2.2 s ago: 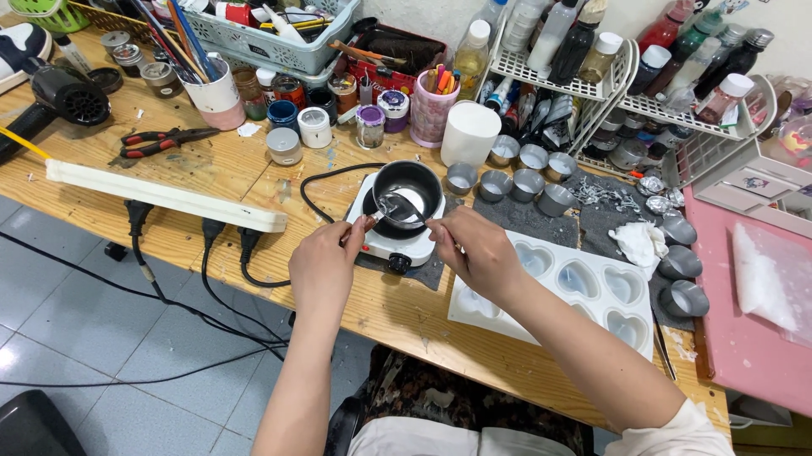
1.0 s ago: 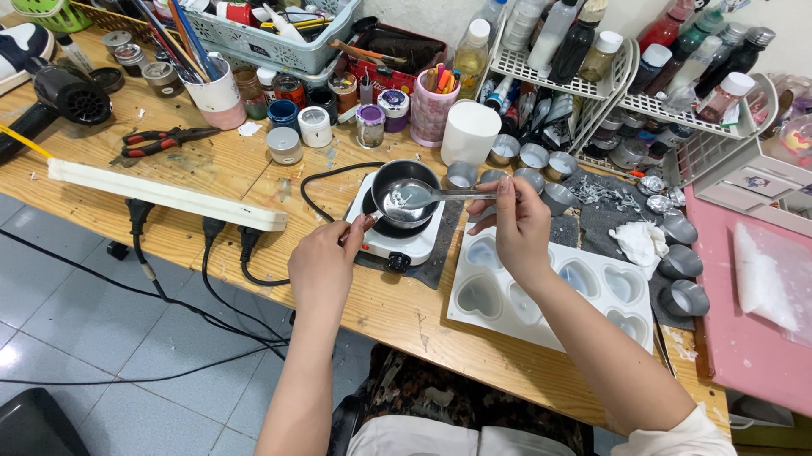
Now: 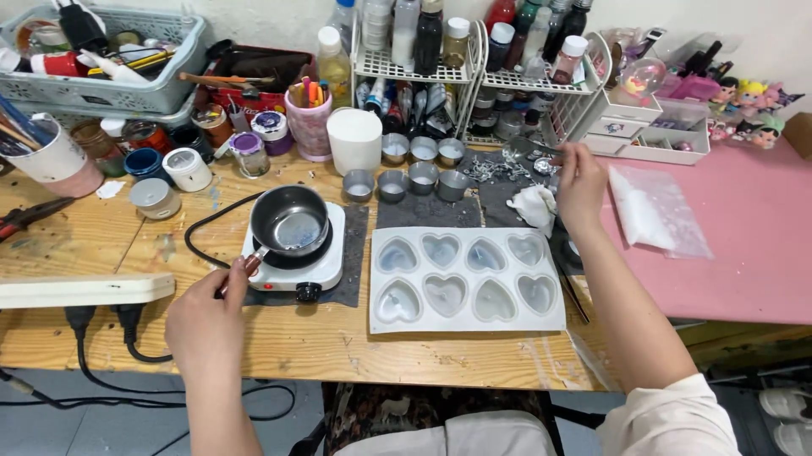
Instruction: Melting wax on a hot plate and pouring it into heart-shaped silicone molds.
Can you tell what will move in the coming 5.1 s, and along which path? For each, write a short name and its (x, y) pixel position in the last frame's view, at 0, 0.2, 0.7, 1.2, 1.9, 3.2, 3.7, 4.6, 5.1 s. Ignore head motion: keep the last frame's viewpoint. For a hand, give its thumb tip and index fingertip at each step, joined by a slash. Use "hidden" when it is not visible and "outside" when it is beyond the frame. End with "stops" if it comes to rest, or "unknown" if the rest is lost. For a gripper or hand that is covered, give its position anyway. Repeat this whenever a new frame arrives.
metal spoon: (543, 149) (544, 147) (372, 182) (308, 229) (307, 227) (295, 242) (321, 224) (533, 139) (510, 120)
right hand: (574, 147)/(565, 149) (569, 145)/(562, 146) (436, 172)/(420, 175) (318, 220)/(321, 218) (323, 212)/(319, 218) (323, 250)/(319, 249) (366, 189)/(351, 205) (567, 139)/(554, 140) (555, 118)/(538, 120)

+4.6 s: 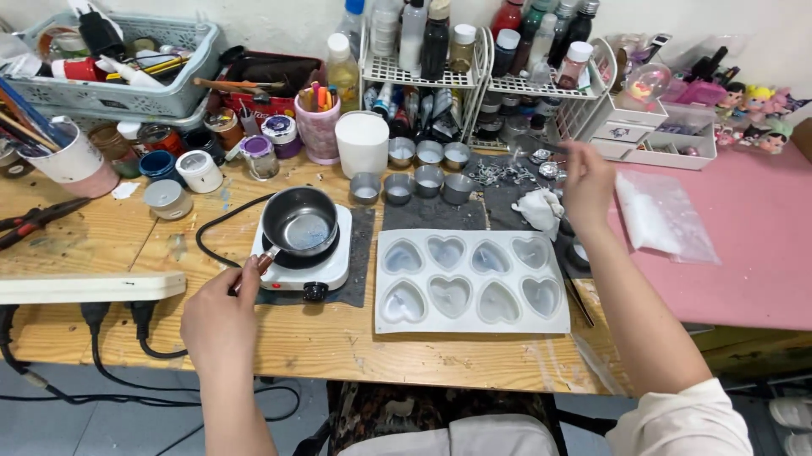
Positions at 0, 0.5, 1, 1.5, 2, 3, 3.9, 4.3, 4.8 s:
metal spoon: (546, 144) (523, 125) (333, 221) (315, 214) (330, 212) (335, 219) (324, 219) (320, 227) (324, 196)
left hand: (253, 263)/(246, 277) (256, 265)/(251, 279) (260, 272)/(257, 281) (263, 272)/(252, 279) (262, 268)/(256, 284) (266, 272)/(256, 282) (272, 264)/(258, 281) (274, 265)/(261, 282) (266, 258)/(255, 274)
right hand: (581, 145)/(567, 145) (569, 124)/(552, 125) (359, 222)/(355, 217) (328, 222)/(331, 214) (366, 177)/(357, 190) (364, 186)/(357, 201) (341, 235)/(351, 228) (334, 224)/(333, 221) (348, 203)/(346, 193)

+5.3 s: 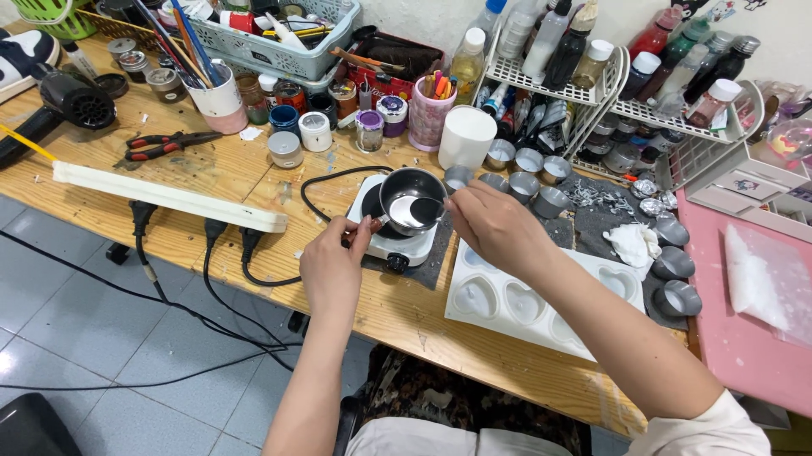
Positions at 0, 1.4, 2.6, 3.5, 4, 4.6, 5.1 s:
metal spoon: (439, 208) (443, 205) (453, 195) (442, 193) (443, 198) stops
left hand: (369, 223)/(355, 238) (369, 220)/(354, 237) (370, 217)/(356, 234) (356, 220)/(331, 213) (385, 290)/(371, 276) (404, 276)/(385, 266) (408, 275)/(381, 269)
right hand: (446, 208)/(464, 211) (471, 175)/(474, 191) (470, 209)/(476, 207) (473, 185)/(467, 184) (469, 196)/(467, 193) (465, 202)/(463, 198) (466, 204)/(463, 197)

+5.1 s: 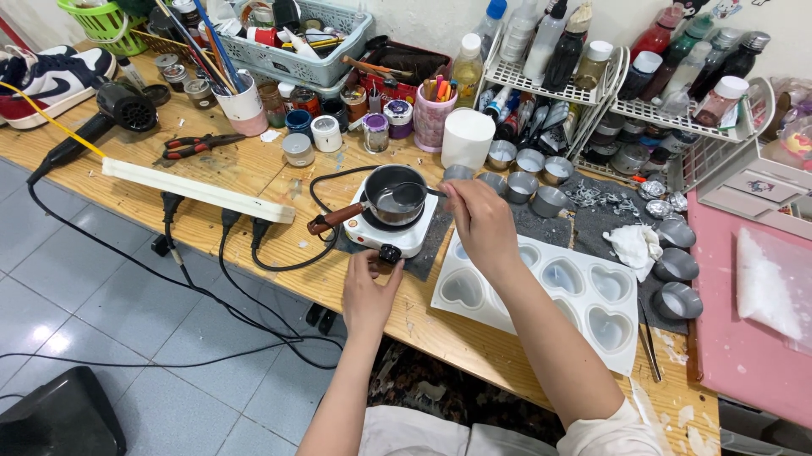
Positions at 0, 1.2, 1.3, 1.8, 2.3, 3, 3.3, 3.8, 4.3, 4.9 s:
small metal saucepan with wooden handle: (395, 195) (395, 195) (395, 195) (395, 195) (397, 195) (462, 204) (544, 211) (607, 215) (597, 218) (598, 215)
metal spoon: (428, 190) (428, 188) (429, 188) (430, 187) (439, 185) (527, 171) (632, 205) (673, 217) (645, 229) (621, 237)
left hand: (402, 263)/(378, 258) (396, 260)/(378, 263) (400, 262)/(379, 261) (398, 262)/(374, 261) (332, 201)/(348, 226) (374, 213)/(391, 240) (454, 209)/(463, 240) (519, 197)/(520, 226) (514, 206)/(516, 228) (519, 207)/(518, 231)
right hand: (447, 192)/(445, 185) (448, 192)/(446, 185) (449, 192)/(446, 184) (450, 190)/(447, 183) (460, 185)/(453, 176) (594, 161)/(571, 162) (707, 201)/(688, 200) (749, 240)/(719, 231) (686, 241)/(674, 239) (695, 234)/(668, 237)

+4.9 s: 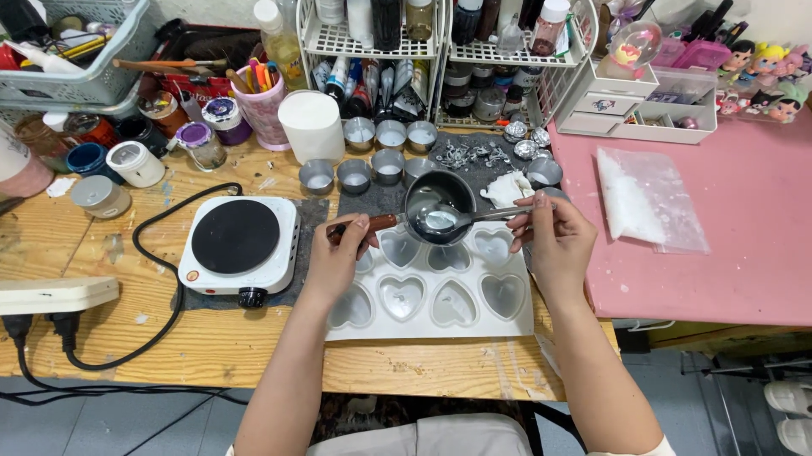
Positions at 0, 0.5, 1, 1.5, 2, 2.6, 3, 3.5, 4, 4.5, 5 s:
small metal saucepan with wooden handle: (439, 208) (433, 207) (416, 198) (415, 197) (412, 197) (421, 204) (428, 208) stops
metal spoon: (477, 217) (486, 212) (495, 227) (497, 225) (501, 224) (492, 197) (470, 211) (470, 220) (488, 213) (536, 215) (543, 215)
left hand: (363, 216)/(375, 240) (359, 216)/(372, 233) (343, 211)/(359, 225) (342, 210)/(358, 229) (342, 211)/(357, 233) (354, 214)/(364, 242) (359, 218)/(368, 247) stops
right hand: (540, 196)/(520, 204) (559, 190)/(537, 199) (565, 187)/(543, 203) (557, 190)/(537, 208) (563, 206)/(542, 217) (566, 204)/(544, 204) (510, 217)/(499, 217) (526, 201)/(509, 210) (561, 189)/(539, 199) (618, 176)/(587, 195) (610, 176)/(585, 199)

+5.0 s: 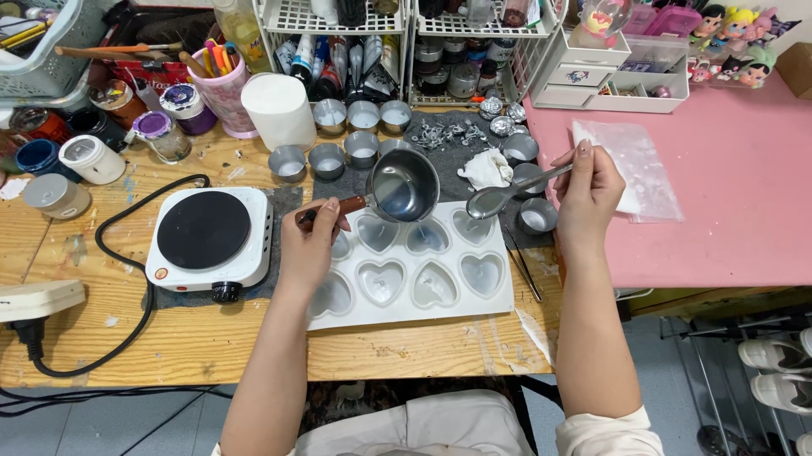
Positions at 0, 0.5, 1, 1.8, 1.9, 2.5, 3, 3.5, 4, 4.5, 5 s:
small metal saucepan with wooden handle: (403, 186) (403, 185) (408, 188) (415, 191) (415, 191) (405, 184) (403, 185) (396, 180) (363, 157) (360, 159) (393, 176)
metal spoon: (520, 187) (514, 188) (480, 167) (454, 198) (456, 195) (505, 183) (515, 189) (511, 187) (432, 203) (413, 210) (428, 191)
left hand: (334, 200)/(345, 229) (334, 199)/(345, 228) (338, 201)/(351, 230) (348, 206)/(356, 234) (348, 206)/(357, 234) (339, 201)/(348, 229) (337, 200)/(347, 229) (330, 197)/(343, 225) (296, 190)/(322, 214) (296, 190)/(321, 216) (328, 201)/(343, 227)
right hand: (586, 143)/(561, 168) (555, 165)/(545, 178) (556, 159)/(534, 165) (509, 168)/(491, 182) (514, 164)/(495, 179) (583, 145)/(554, 165) (586, 142)/(560, 168) (590, 141)/(562, 166) (489, 184)/(472, 191) (473, 206)/(457, 208) (476, 198)/(463, 198)

